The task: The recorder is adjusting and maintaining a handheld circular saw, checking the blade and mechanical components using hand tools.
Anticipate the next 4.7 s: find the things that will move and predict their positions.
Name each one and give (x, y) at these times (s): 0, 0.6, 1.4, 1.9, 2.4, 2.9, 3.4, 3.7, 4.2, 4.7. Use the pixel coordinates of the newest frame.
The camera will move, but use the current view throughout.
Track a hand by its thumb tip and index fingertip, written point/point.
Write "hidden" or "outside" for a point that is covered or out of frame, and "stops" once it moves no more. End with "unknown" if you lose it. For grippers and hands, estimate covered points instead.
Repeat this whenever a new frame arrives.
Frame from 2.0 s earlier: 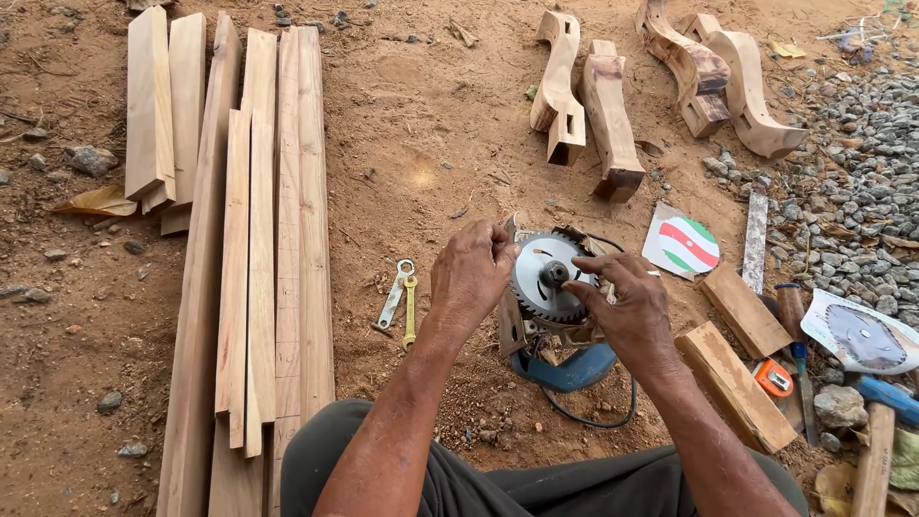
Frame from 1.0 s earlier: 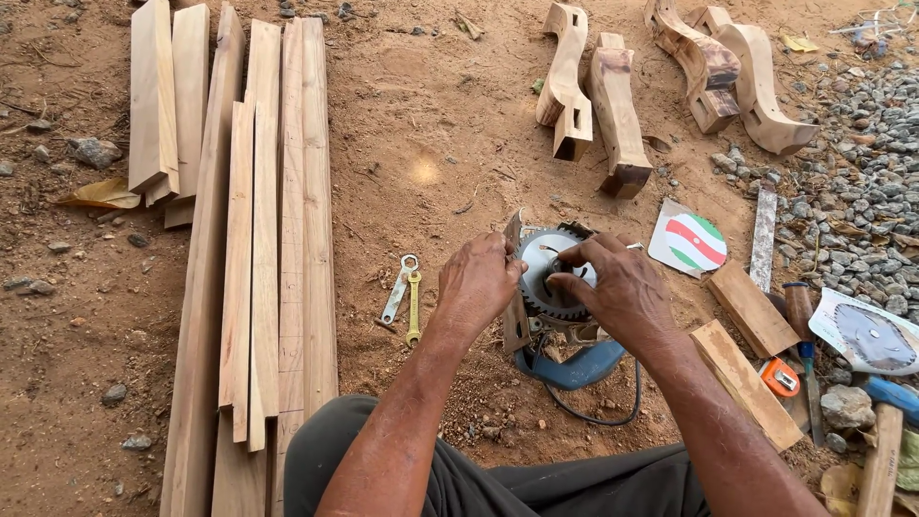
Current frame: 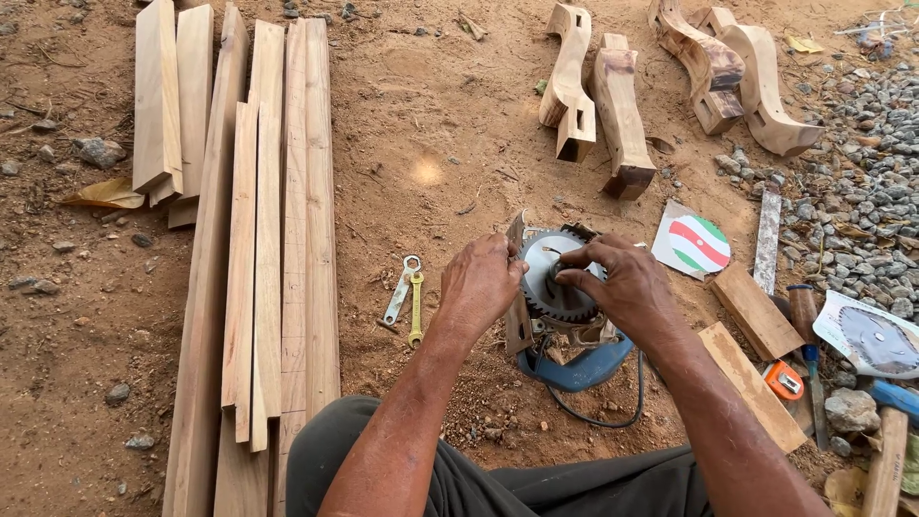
right hand: (562, 279)/(562, 264) (556, 280)/(574, 276) (565, 285)/(563, 267) (684, 228)/(678, 230) (658, 253)/(645, 265) (583, 268)/(586, 259) (573, 273)/(568, 260) (571, 276)/(563, 264) (578, 263)/(588, 258) (564, 278)/(563, 262)

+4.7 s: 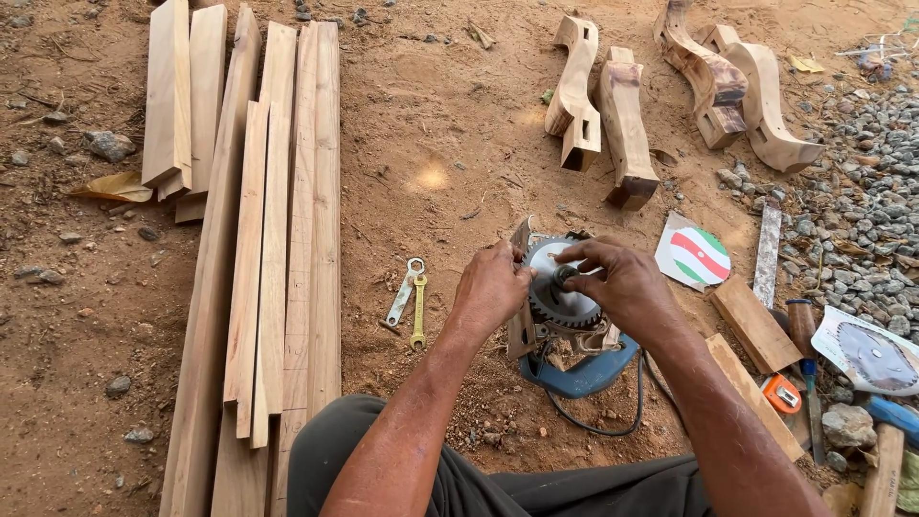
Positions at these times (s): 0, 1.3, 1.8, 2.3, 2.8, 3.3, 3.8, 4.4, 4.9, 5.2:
right hand: (566, 282)/(566, 266) (576, 286)/(586, 269) (568, 281)/(586, 275) (571, 293)/(571, 276) (578, 280)/(594, 270) (575, 285)/(575, 275) (578, 283)/(583, 264) (576, 287)/(575, 268) (577, 278)/(586, 271) (575, 274)/(584, 267)

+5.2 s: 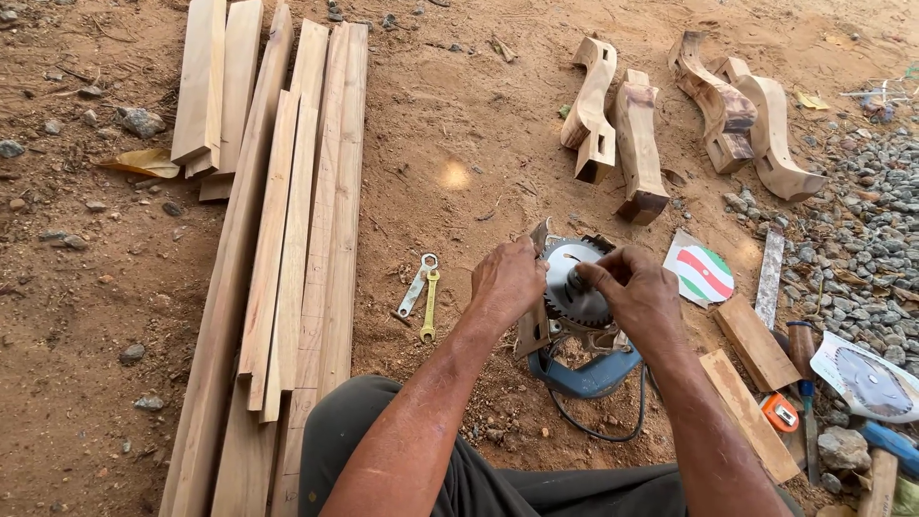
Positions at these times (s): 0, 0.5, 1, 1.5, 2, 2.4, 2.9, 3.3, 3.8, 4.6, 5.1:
silver ring wrench: (416, 286) (416, 286) (416, 286) (416, 286) (416, 286) (416, 286) (430, 266) (449, 275) (488, 293) (543, 423) (570, 402)
yellow open-end wrench: (429, 306) (429, 306) (429, 306) (429, 306) (429, 306) (429, 306) (429, 306) (436, 240) (519, 347) (639, 457) (744, 422)
left hand: (546, 269)/(532, 257) (545, 270)/(532, 259) (544, 270)/(531, 258) (543, 270)/(531, 258) (543, 271)/(534, 256) (454, 207)/(450, 212) (435, 293)/(408, 278) (419, 255)/(415, 260) (481, 299)/(469, 278) (519, 428)/(509, 402) (562, 420)/(544, 403)
right hand: (587, 276)/(595, 270) (583, 281)/(585, 273) (592, 281)/(592, 269) (583, 281)/(592, 276) (581, 282)/(587, 276) (626, 381)/(630, 373) (564, 436)/(564, 429) (567, 437)/(564, 429) (564, 440)/(557, 428) (630, 449)/(620, 458) (699, 427)/(681, 417)

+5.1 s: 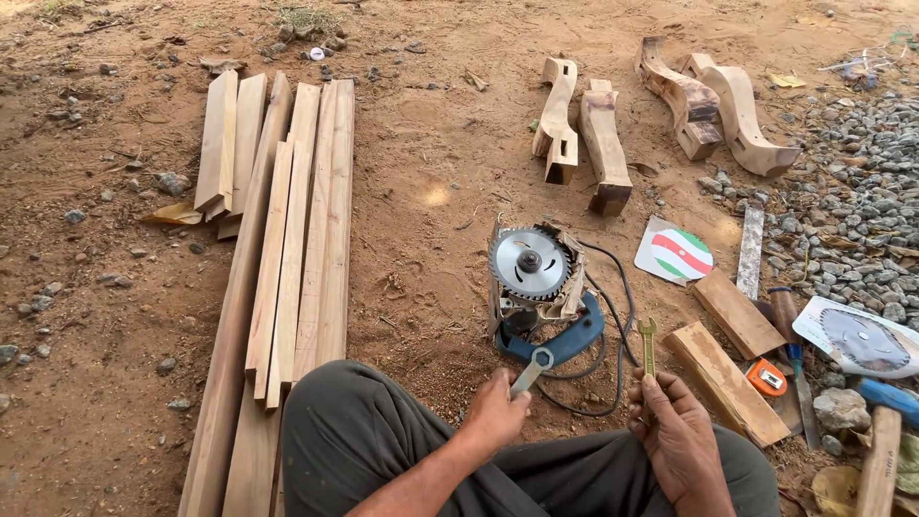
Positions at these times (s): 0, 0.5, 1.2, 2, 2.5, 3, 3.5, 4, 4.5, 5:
silver ring wrench: (530, 373) (531, 371) (496, 257) stops
yellow open-end wrench: (649, 356) (632, 361) (624, 352) (606, 348) (603, 352) (600, 350) (579, 311) (517, 231) (524, 247) (473, 269)
left hand: (530, 393)/(516, 381) (533, 380)/(526, 389) (491, 257)/(476, 262) (497, 261)/(475, 253) (504, 265)/(477, 261) (501, 261)/(473, 259) (502, 258)/(478, 250) stops
right hand: (650, 382)/(637, 377) (639, 383)/(626, 380) (633, 378)/(624, 369) (621, 378)/(611, 369) (619, 379)/(610, 370) (617, 377)/(609, 368) (605, 346)/(608, 325) (550, 260)/(540, 249) (567, 268)/(562, 266) (521, 285)/(511, 285)

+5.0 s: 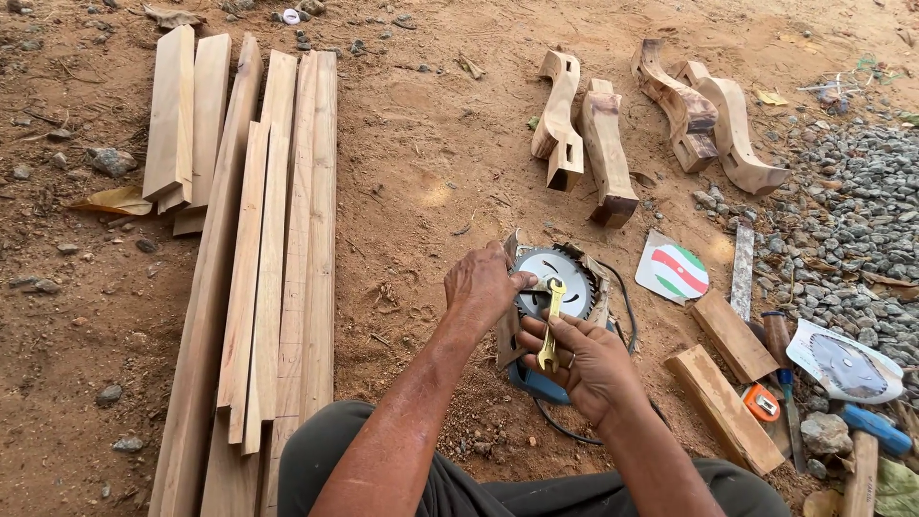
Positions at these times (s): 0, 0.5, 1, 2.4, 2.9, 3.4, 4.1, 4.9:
yellow open-end wrench: (551, 325) (545, 318) (568, 320) (568, 298) (565, 295) stops
left hand: (535, 280)/(504, 269) (535, 280)/(504, 267) (539, 282)/(500, 267) (540, 272)/(507, 280) (515, 260)/(504, 265) (517, 266)/(502, 282) (522, 270)/(503, 277) (517, 275)/(495, 267)
right hand: (559, 317)/(544, 314) (551, 311)/(563, 298) (568, 322)/(569, 297) (568, 307)/(578, 288) (569, 309)/(577, 283) (567, 313)/(572, 281) (572, 317)/(572, 285) (566, 313)/(571, 292)

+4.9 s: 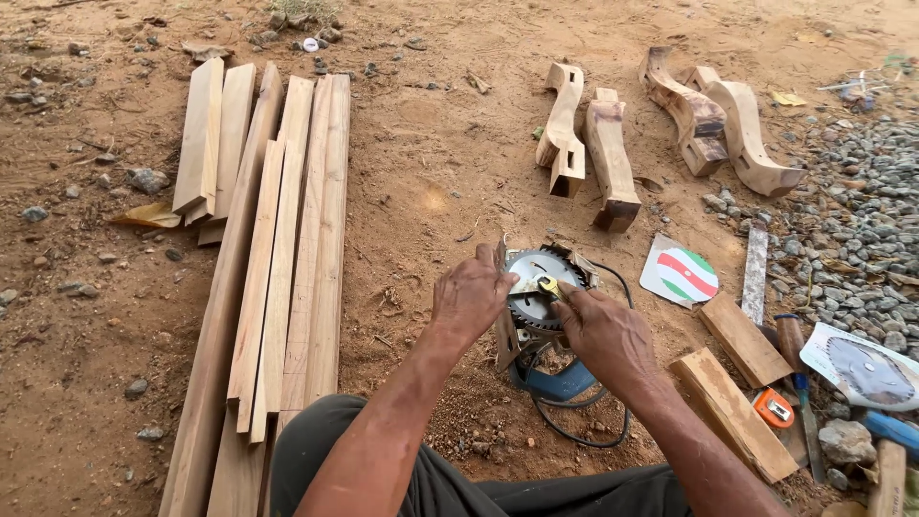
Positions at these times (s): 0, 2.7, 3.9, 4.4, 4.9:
blue circular saw: (550, 319) (561, 311) (549, 311) (539, 303) (545, 310)
left hand: (514, 272)/(494, 265) (521, 255)/(510, 243) (518, 276)/(510, 262) (518, 277)/(507, 266) (534, 292)/(528, 281)

